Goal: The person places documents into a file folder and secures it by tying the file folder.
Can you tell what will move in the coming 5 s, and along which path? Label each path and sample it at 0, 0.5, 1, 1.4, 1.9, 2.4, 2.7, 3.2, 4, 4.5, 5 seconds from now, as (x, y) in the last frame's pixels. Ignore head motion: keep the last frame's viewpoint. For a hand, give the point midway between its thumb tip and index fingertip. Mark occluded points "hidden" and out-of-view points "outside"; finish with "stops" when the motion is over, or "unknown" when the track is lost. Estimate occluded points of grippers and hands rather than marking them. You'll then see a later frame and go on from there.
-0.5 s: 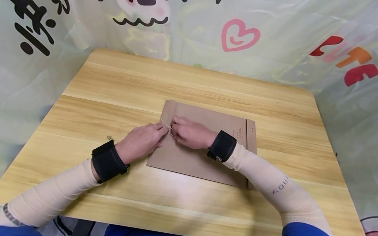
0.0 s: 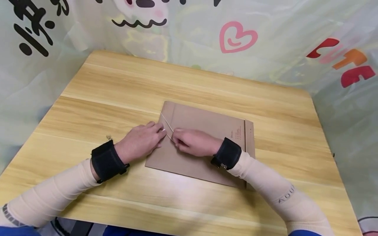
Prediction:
white envelope closure string: (170, 129) (177, 138) (185, 145) (191, 146) (196, 143) (197, 139) (199, 134) (196, 129) (186, 122) (177, 124) (174, 131)
left hand: (169, 140) (170, 139) (175, 139) (181, 143) (181, 142) (181, 141) (182, 142) (182, 142) (181, 142) (181, 142) (180, 137)
right hand: (185, 145) (190, 148) (200, 153) (204, 153) (211, 148) (214, 140) (216, 133) (210, 124) (195, 111) (178, 112) (168, 119)

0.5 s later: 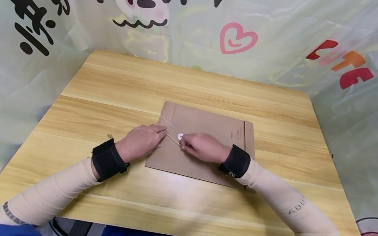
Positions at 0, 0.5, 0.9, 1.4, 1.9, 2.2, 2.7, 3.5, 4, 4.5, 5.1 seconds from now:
white envelope closure string: (177, 138) (185, 145) (190, 146) (195, 144) (197, 139) (199, 135) (196, 129) (186, 122) (177, 124) (174, 131) (172, 126)
left hand: (170, 139) (175, 139) (181, 143) (181, 142) (181, 141) (182, 142) (182, 142) (181, 142) (181, 142) (180, 137) (178, 124)
right hand: (190, 148) (200, 153) (204, 153) (211, 148) (214, 141) (216, 133) (210, 124) (195, 111) (178, 112) (168, 119) (185, 131)

